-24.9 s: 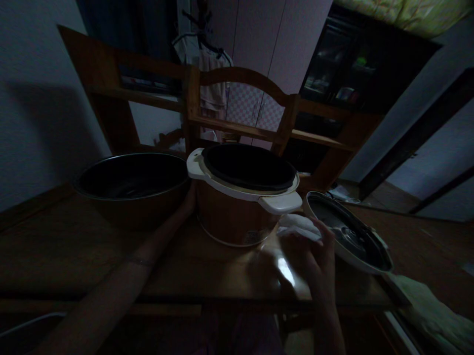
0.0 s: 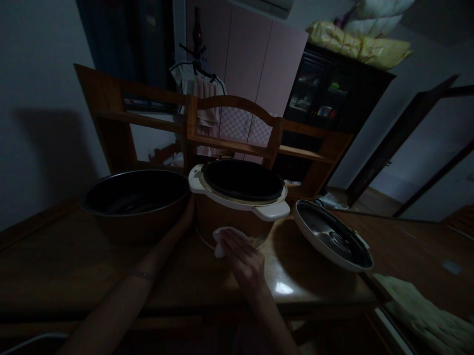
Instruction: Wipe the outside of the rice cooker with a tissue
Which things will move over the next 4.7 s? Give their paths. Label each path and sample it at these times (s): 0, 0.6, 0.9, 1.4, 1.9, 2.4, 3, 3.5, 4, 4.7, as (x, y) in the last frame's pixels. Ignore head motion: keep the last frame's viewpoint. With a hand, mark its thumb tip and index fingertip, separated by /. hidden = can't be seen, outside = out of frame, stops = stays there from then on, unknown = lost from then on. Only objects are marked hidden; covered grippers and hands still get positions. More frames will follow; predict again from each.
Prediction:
white tissue: (226, 240) (215, 236) (220, 248) (240, 254) (278, 244) (259, 246) (263, 250) (271, 230) (273, 230) (280, 223)
right hand: (235, 253)/(220, 241) (225, 251)/(211, 241) (231, 262)/(215, 254) (251, 268)/(234, 260) (288, 249)/(288, 235) (265, 253)/(266, 236) (272, 251)/(277, 237) (277, 228)/(280, 215) (279, 228)/(278, 218) (279, 222)/(281, 212)

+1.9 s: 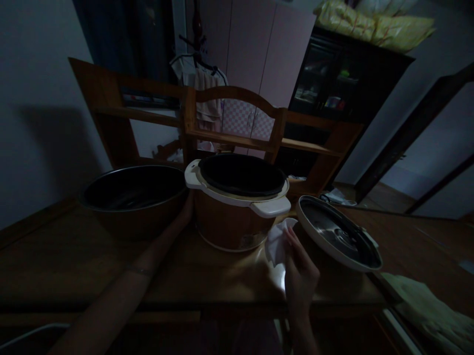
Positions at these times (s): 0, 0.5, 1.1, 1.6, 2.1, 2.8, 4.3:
white tissue: (278, 242) (258, 243) (262, 248) (271, 227) (274, 227) (281, 220) (225, 239)
right hand: (288, 247)/(289, 233) (265, 250)/(266, 234) (272, 249)/(278, 234) (278, 225)/(281, 212) (279, 225)/(279, 214) (280, 219)/(282, 209) (242, 259)/(224, 245)

